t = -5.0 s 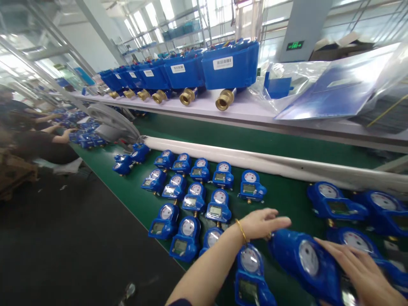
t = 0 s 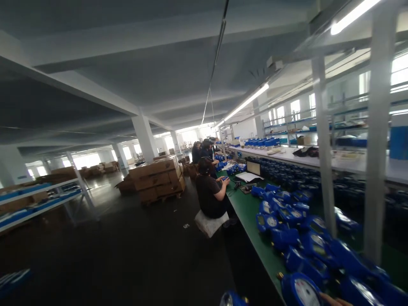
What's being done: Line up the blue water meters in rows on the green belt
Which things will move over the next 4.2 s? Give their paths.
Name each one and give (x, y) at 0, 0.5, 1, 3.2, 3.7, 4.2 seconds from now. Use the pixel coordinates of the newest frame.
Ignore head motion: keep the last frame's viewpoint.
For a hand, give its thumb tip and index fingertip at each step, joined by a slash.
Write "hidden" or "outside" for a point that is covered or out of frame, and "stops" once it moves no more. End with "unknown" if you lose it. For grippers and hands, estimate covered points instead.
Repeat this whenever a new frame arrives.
blue water meter: hidden (251, 200) (250, 190) hidden hidden hidden

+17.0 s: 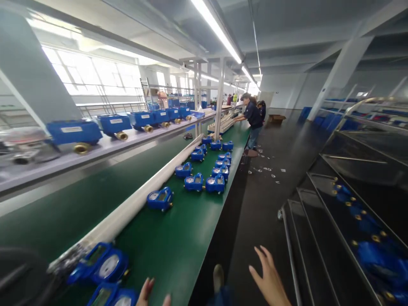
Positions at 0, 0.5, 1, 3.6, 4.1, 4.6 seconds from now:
blue water meter: (222, 165) (222, 165) (224, 164) (245, 239) outside hidden
right hand: (255, 264)/(256, 249) (251, 182)/(253, 178) (231, 157)/(228, 150) unknown

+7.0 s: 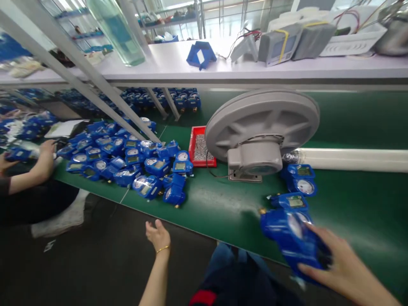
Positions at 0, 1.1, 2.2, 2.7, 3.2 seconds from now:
blue water meter: (295, 241) (205, 178) stops
blue water meter: (290, 205) (287, 202) (379, 199) (369, 182) (372, 179)
left hand: (157, 220)/(147, 222) (243, 216)/(245, 216) unknown
right hand: (283, 254)/(283, 220) (282, 215)/(312, 208) outside/(407, 198) (407, 179)/(393, 178) outside/(397, 177)

